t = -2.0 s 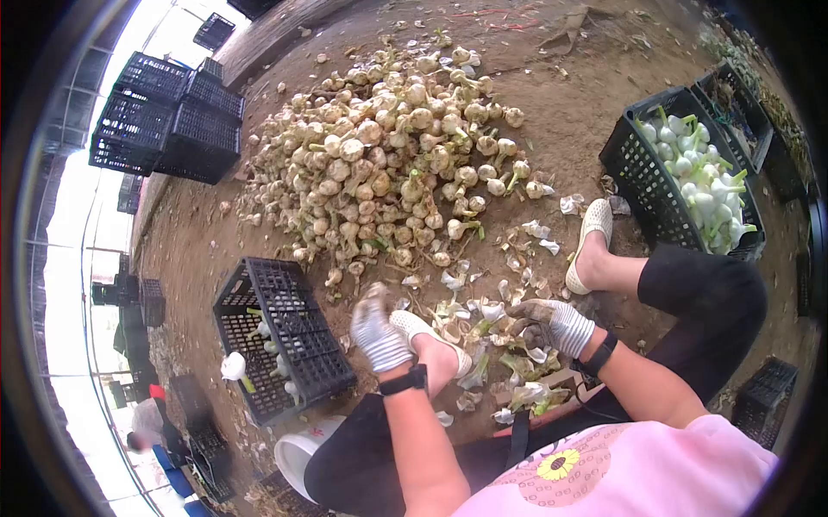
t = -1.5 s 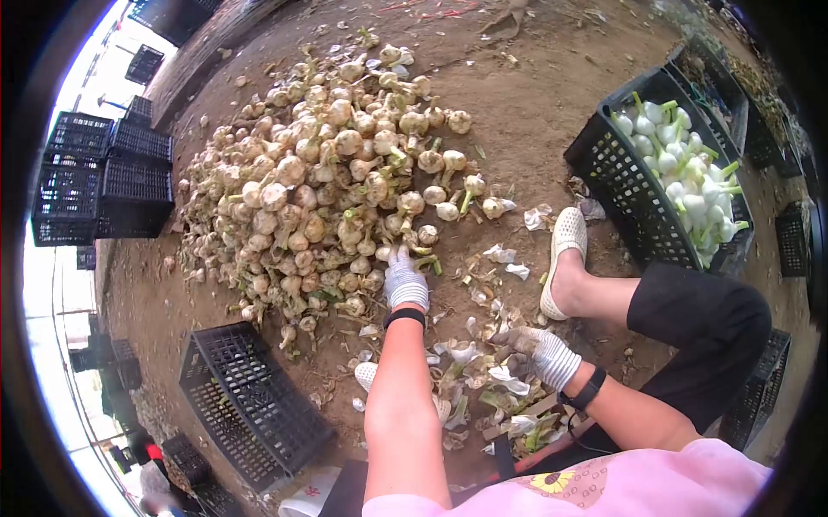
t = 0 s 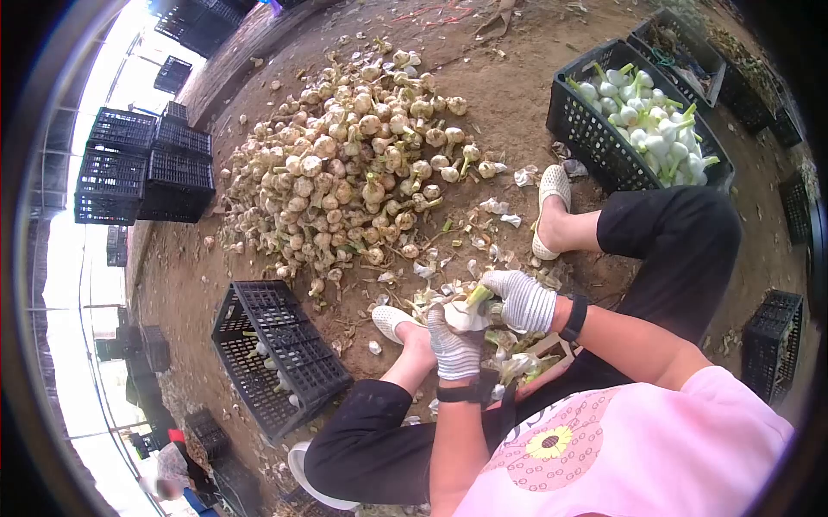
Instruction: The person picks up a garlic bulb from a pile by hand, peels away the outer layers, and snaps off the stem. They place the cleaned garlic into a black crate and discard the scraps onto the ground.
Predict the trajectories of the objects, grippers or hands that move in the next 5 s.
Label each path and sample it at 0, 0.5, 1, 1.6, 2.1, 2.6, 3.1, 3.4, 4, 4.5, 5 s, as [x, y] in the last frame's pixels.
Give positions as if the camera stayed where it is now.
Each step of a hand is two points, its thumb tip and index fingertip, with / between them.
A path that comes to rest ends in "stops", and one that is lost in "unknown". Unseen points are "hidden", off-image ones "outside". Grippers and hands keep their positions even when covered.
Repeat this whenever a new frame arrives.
small garlic bulb with stem: [463, 314] [434, 314] [473, 293] [463, 304] [477, 290] hidden hidden hidden hidden hidden hidden
large garlic bulb with green stem: [373, 193] [373, 193] [373, 193] [373, 193] [373, 193] [373, 193] [372, 177] [404, 195] [473, 302] [473, 308] [454, 332]
left hand: [443, 305]/[453, 295] [413, 308]/[424, 293] [471, 308]/[452, 292] [447, 310]/[448, 305] [459, 318]/[451, 311] [440, 285]/[441, 283] [381, 180]/[360, 161] [383, 195]/[380, 191] [504, 309]/[453, 276] [493, 323]/[456, 288] [426, 324]/[439, 307]
right hand: [484, 311]/[474, 301] [494, 260]/[491, 261] [481, 306]/[471, 281] [484, 312]/[466, 297] [490, 286]/[478, 291] [523, 227]/[500, 227] [487, 251]/[480, 257] [482, 262]/[478, 250] [483, 279]/[480, 279] [479, 286]/[475, 288] [489, 309]/[472, 300]

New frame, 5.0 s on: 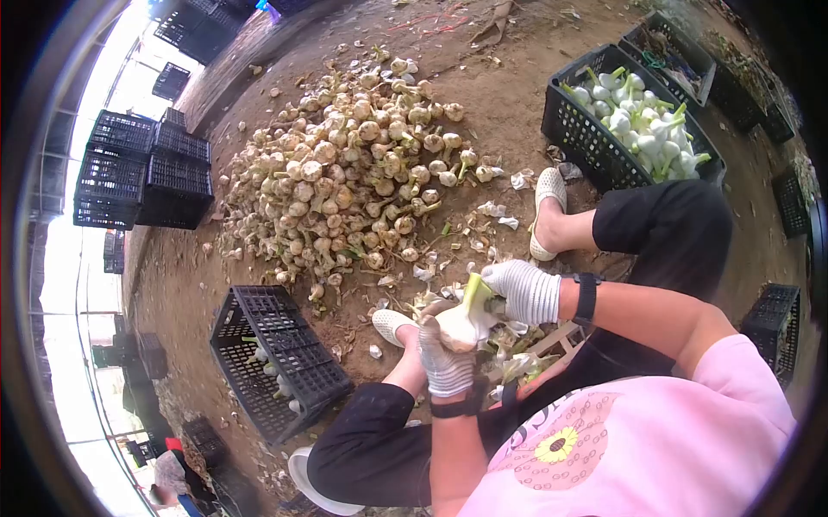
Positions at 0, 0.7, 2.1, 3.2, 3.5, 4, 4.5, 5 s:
large garlic bulb with green stem: [457, 328] [456, 316] [479, 288] [460, 308] [236, 360] hidden hidden hidden
garlic bulb with green stem: [375, 260] [375, 260] [375, 260] [375, 260] [375, 260] [372, 256] [467, 261] [481, 294]
left hand: [430, 319]/[442, 304] [414, 311]/[439, 288] [416, 321]/[405, 309] [474, 315]/[450, 286] [279, 342]/[292, 313] [381, 250]/[372, 248] [475, 271]/[452, 253] [495, 309]/[464, 282]
right hand: [491, 305]/[474, 296] [471, 289]/[464, 282] [491, 292]/[474, 287] [480, 315]/[464, 302] [486, 281]/[473, 277] [485, 288]/[481, 281] [478, 264]/[475, 256] [484, 274]/[486, 280]

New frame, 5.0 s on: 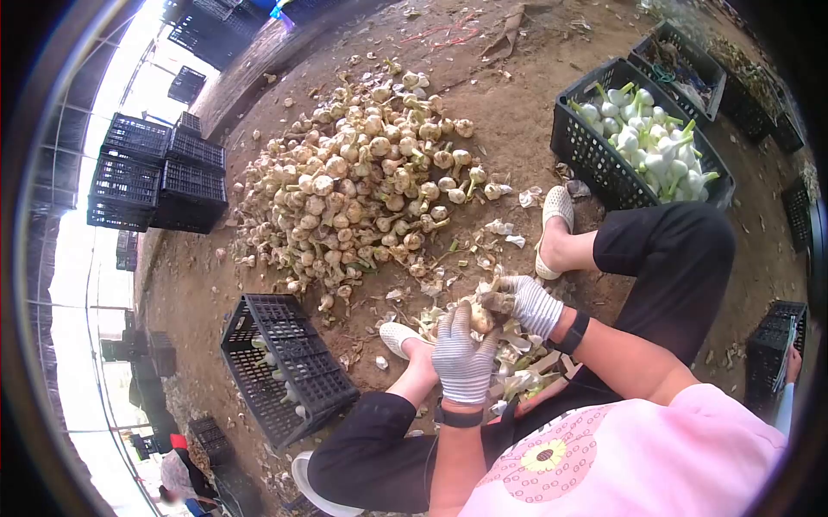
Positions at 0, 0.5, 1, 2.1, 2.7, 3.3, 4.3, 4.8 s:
garlic bulb with green stem: [480, 317] [465, 341] [437, 332] [470, 328] [568, 190] hidden hidden hidden
garlic bulb with short stem: hidden hidden hidden hidden [393, 246] [393, 179] [421, 359] [411, 439]
left hand: [493, 331]/[464, 305] [446, 338]/[465, 319] [412, 324]/[429, 311] [448, 333]/[444, 324] [477, 331]/[473, 327] [408, 205]/[401, 198] [483, 329]/[457, 309] [463, 363]/[431, 345]
right hand: [483, 298]/[486, 302] [483, 334]/[474, 323] [490, 281]/[486, 282] [480, 335]/[465, 318] [579, 224]/[534, 205] [497, 267]/[488, 267] [475, 294]/[472, 300] [465, 345]/[452, 343]

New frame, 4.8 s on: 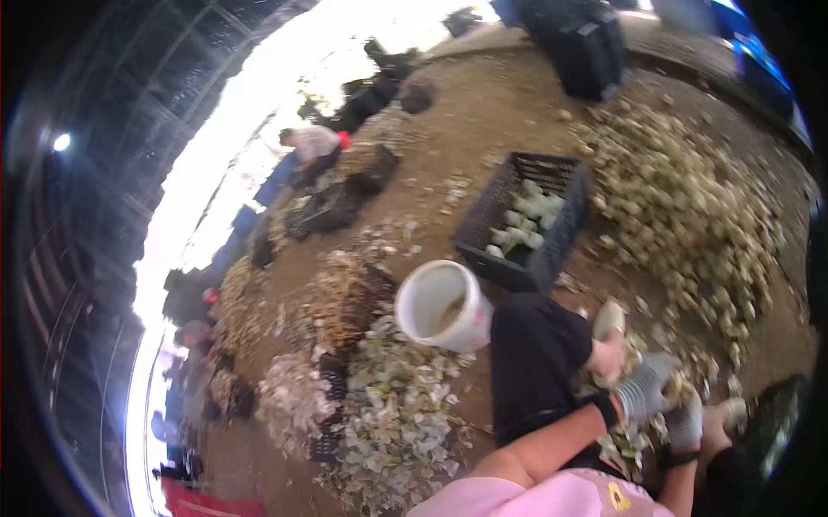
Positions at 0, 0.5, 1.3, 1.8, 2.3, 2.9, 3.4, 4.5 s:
garlic bulb with short stem: [675, 385] hidden [763, 436] [775, 411] [766, 404] [781, 398] hidden hidden
left hand: [672, 392]/[679, 361] [769, 431]/[784, 402] [713, 385]/[717, 372] [700, 338]/[700, 335] [697, 367]/[697, 364] [707, 395]/[713, 373] [709, 371]/[709, 363] [725, 300]/[722, 296]
right hand: [679, 387]/[674, 376] [687, 398]/[693, 385] [710, 405]/[707, 396] [695, 409]/[705, 382] [693, 406]/[705, 379] [710, 402]/[702, 384] [718, 411]/[712, 389] [718, 380]/[717, 376]

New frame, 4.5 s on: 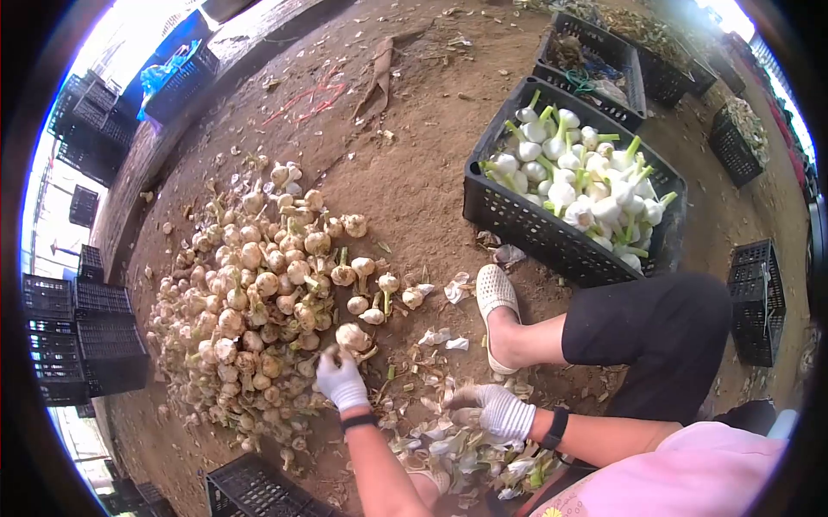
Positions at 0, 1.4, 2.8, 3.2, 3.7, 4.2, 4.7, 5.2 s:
large garlic bulb with long green stem: [351, 337] [459, 510] [459, 515] [462, 514] outside [459, 500] outside hidden
small garlic bulb with green stem: hidden [363, 439] [363, 439] [363, 439] [363, 439] [363, 439] [363, 439] [341, 383]
left hand: [341, 349]/[336, 349] outside/[436, 501] outside outside outside outside outside [351, 384]/[342, 381]
right hand: [452, 418]/[445, 400] [472, 496]/[458, 488] outside/[443, 494] outside/[447, 500] outside/[442, 515] [467, 506]/[446, 499] [467, 506]/[458, 500] [456, 453]/[449, 448]

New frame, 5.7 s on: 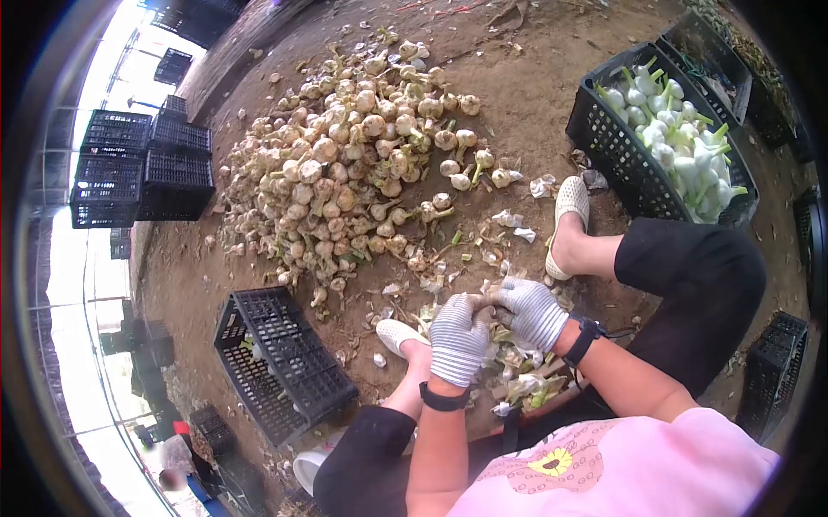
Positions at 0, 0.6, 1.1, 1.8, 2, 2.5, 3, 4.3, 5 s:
small garlic bulb with green stem: [481, 308] [485, 356] [467, 377] [450, 365] [488, 346] [490, 363] [490, 371] hidden hidden
left hand: [489, 310]/[482, 303] [500, 360]/[472, 336] [445, 373]/[461, 345] [420, 378]/[435, 334] [477, 366]/[450, 340] [466, 362]/[463, 354] [408, 370]/[409, 361] [442, 267]/[430, 259] [452, 175]/[437, 174]
right hand: [498, 311]/[495, 303] [487, 337]/[482, 330] [494, 364]/[486, 353] [484, 370]/[472, 328] [490, 359]/[477, 329] [499, 383]/[480, 347] [500, 374]/[476, 348] [529, 275]/[509, 271] [520, 253]/[507, 257]

